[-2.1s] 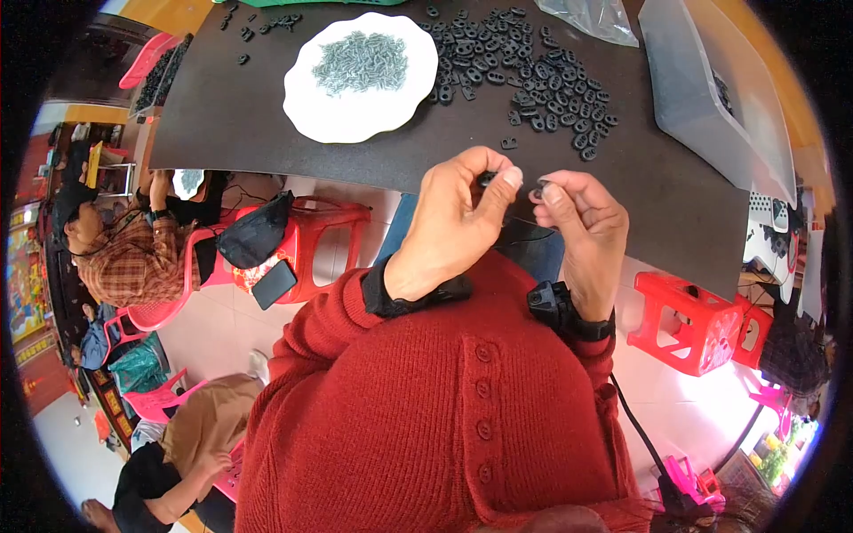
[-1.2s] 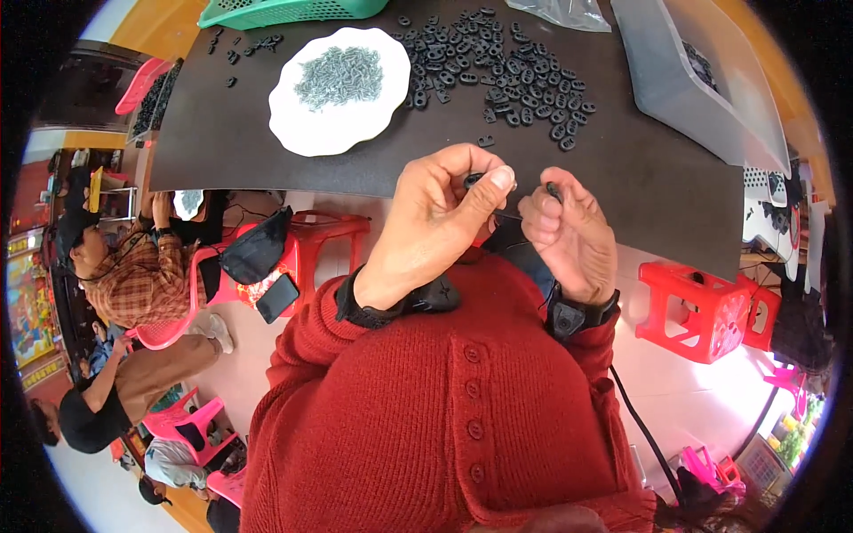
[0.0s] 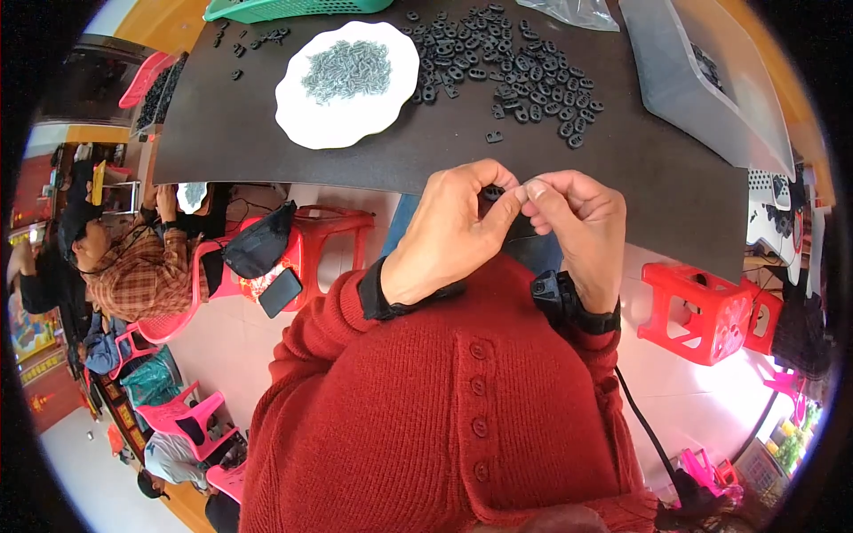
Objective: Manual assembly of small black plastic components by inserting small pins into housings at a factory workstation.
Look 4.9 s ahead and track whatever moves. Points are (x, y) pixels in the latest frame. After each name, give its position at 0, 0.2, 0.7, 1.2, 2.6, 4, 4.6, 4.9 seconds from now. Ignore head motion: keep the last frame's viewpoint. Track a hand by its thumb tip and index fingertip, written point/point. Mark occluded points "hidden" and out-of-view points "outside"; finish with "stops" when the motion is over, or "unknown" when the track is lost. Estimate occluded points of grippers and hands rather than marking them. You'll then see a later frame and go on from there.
black oval plastic housing: (490, 193) (477, 187) (480, 185) (485, 182) hidden (501, 179) (502, 187) (496, 189)
small black plastic plunger: (542, 184) (540, 182) (538, 185) hidden (514, 167) (546, 184) (544, 192) (539, 193)
left hand: (514, 209)/(503, 214) (507, 205)/(495, 212) (508, 202)/(500, 209) (513, 197)/(508, 205) (501, 170)/(509, 183) (524, 189)/(528, 199) (531, 201)/(529, 208) (524, 203)/(522, 208)
right hand: (533, 199)/(523, 201) (535, 197)/(529, 202) (535, 200)/(532, 202) (540, 200)/(537, 203) (519, 190)/(520, 177) (542, 215)/(554, 190) (542, 220)/(548, 199) (534, 220)/(539, 199)

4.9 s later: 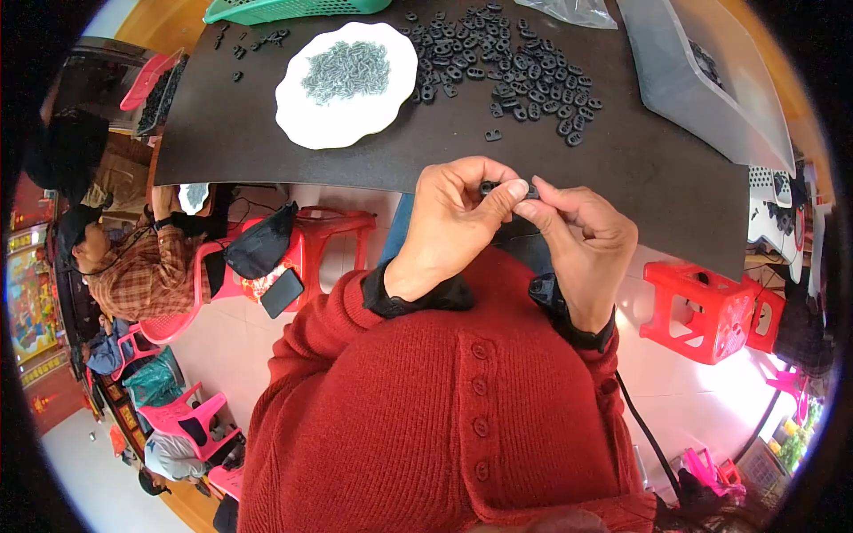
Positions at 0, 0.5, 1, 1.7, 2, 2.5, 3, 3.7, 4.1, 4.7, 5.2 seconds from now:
black oval plastic housing: (488, 187) (482, 184) (484, 183) (482, 186) (494, 172) (487, 127) (508, 121) (506, 137) (507, 142) (516, 165) (513, 172)
small black plastic plunger: (532, 191) (535, 183) (529, 184) (527, 185) (547, 172) (560, 155) (555, 143) (540, 144) (533, 149) (530, 164) (521, 181)
small metal spring pin: hidden hidden hidden hidden (535, 171) (549, 154) (543, 142) (527, 143) (522, 149) hidden hidden
left hand: (517, 201)/(515, 206) (510, 190)/(518, 199) (514, 194)/(515, 199) (513, 196)/(513, 204) (483, 167)/(511, 182) (469, 139)/(492, 130) (505, 151)/(511, 123) (505, 175)/(505, 135) (504, 182)/(504, 142) (500, 189)/(515, 156) (494, 194)/(500, 176)
right hand: (527, 218)/(533, 197) (540, 207)/(537, 189) (535, 207)/(531, 190) (531, 208)/(529, 192) (553, 194)/(547, 180) (566, 180)/(559, 163) (562, 169)/(554, 148) (547, 169)/(540, 150) (541, 173)/(535, 153) (528, 196)/(526, 156) (520, 211)/(522, 163)

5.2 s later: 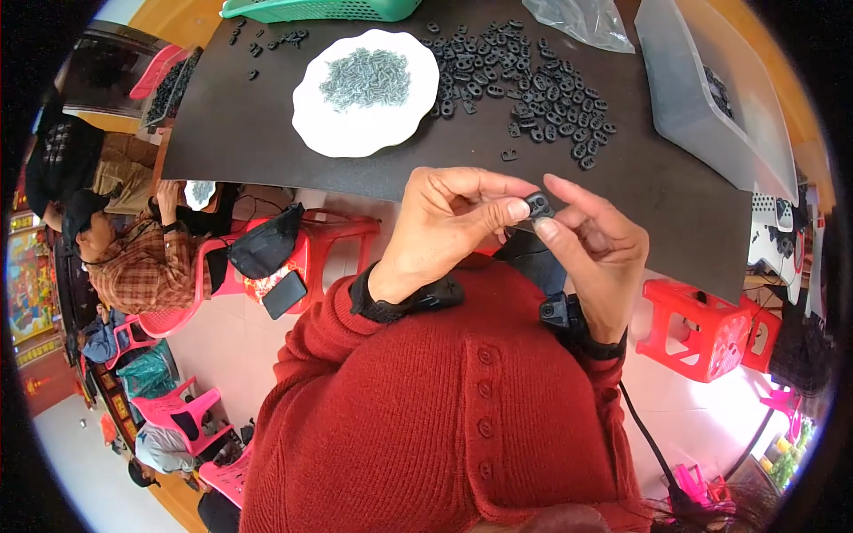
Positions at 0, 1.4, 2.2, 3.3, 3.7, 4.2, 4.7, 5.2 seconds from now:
black oval plastic housing: (536, 204) (549, 221) (552, 189) (533, 213) (551, 210) hidden hidden hidden
small black plastic plunger: (542, 213) (554, 228) (553, 201) (534, 225) (547, 218) hidden hidden hidden
left hand: (517, 224)/(522, 206) (528, 234)/(538, 222) (528, 215)/(539, 187) (508, 226)/(522, 212) (511, 218)/(523, 203) (486, 202)/(499, 198) (477, 200)/(487, 202) (478, 200)/(484, 201)
right hand: (540, 242)/(545, 196) (542, 246)/(553, 216) (545, 231)/(558, 189) (526, 251)/(536, 219) (549, 239)/(560, 211) (759, 166)/(773, 162) (729, 131)/(729, 131) (599, 145)/(603, 147)

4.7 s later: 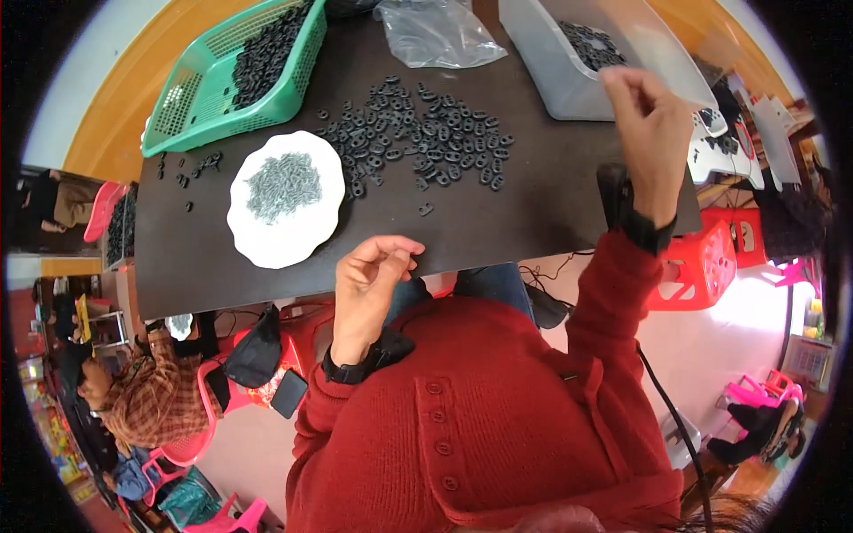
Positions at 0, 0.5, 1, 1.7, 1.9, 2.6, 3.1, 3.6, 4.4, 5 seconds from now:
black oval plastic housing: hidden hidden hidden (448, 191) (480, 192) (494, 194) (483, 169) (532, 143) (551, 165) (479, 217)
left hand: (402, 266)/(413, 262) (405, 263)/(412, 261) (400, 258)/(407, 254) (388, 245)/(398, 245) (411, 230)/(420, 219) (442, 223)/(446, 214) (444, 224)/(456, 216) (425, 215)/(436, 212) (429, 216)/(442, 215) (456, 226)/(466, 215)
right hand: (609, 91)/(612, 89) (501, 162)/(506, 163) (502, 172)/(508, 165) (457, 213)/(454, 190) (488, 222)/(479, 199) (500, 218)/(492, 196) (489, 193)/(476, 176) (543, 167)/(522, 148) (558, 182)/(544, 163) (490, 239)/(477, 219)

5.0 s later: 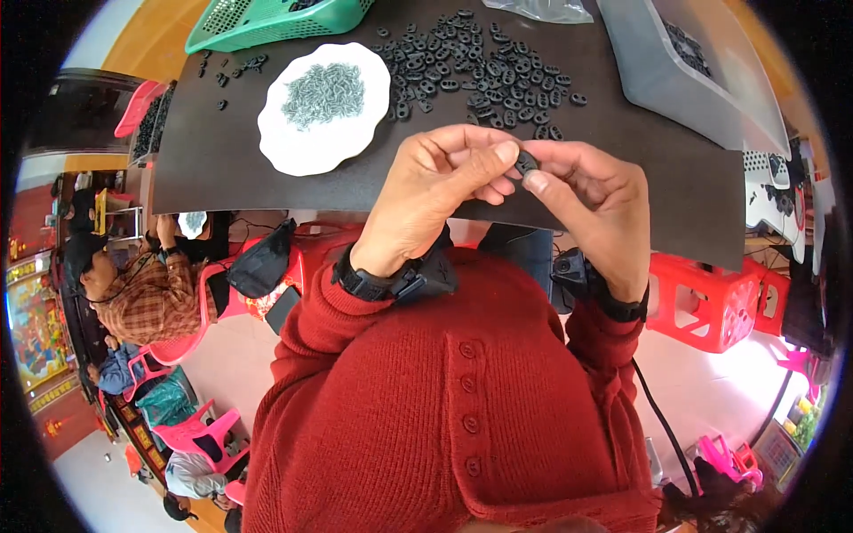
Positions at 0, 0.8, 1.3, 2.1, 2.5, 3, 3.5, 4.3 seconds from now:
black oval plastic housing: (525, 163) (522, 172) (515, 165) (496, 177) (485, 178) (476, 188) (417, 173) hidden
left hand: (497, 164)/(511, 158) (505, 188)/(514, 164) (497, 183)/(506, 161) (480, 198)/(493, 171) (466, 195)/(480, 167) (461, 203)/(470, 196) (409, 194)/(414, 192) (347, 170)/(366, 176)
right hand: (532, 190)/(523, 164) (531, 206)/(532, 174) (517, 201)/(521, 174) (500, 212)/(506, 183) (492, 209)/(494, 185) (478, 215)/(473, 190) (475, 166)/(473, 150) (413, 127)/(412, 120)

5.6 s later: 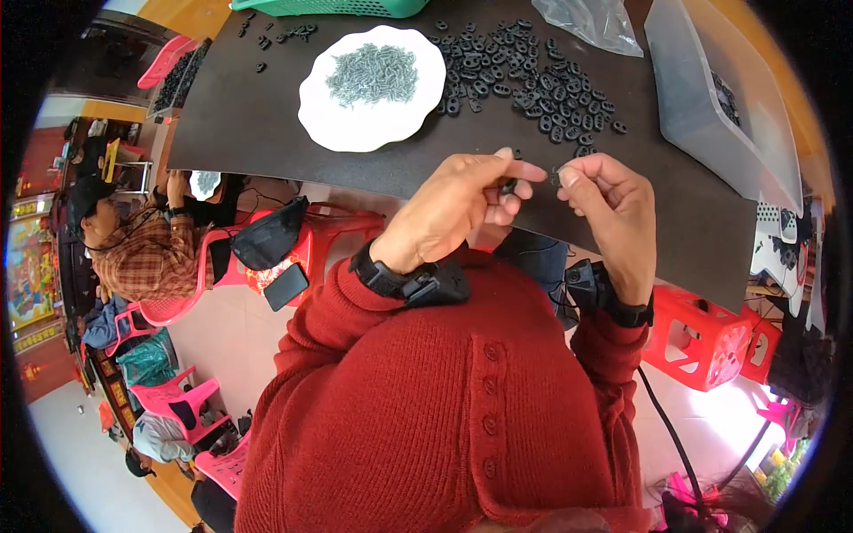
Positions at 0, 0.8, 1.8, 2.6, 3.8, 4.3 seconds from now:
small black plastic plunger: (556, 177) (576, 194) (533, 198) (567, 185) (565, 201) (571, 196)
small metal spring pin: hidden hidden hidden (543, 176) hidden (565, 187)
left hand: (511, 172)/(536, 188) (335, 133)/(331, 129) (329, 124)/(318, 120) (533, 163)/(522, 196) (553, 195)/(534, 205) (561, 186)/(549, 214)
right hand: (563, 189)/(558, 192) (586, 204)/(584, 211) (553, 207)/(551, 217) (576, 198)/(572, 207) (571, 216)/(575, 228) (578, 205)/(575, 221)

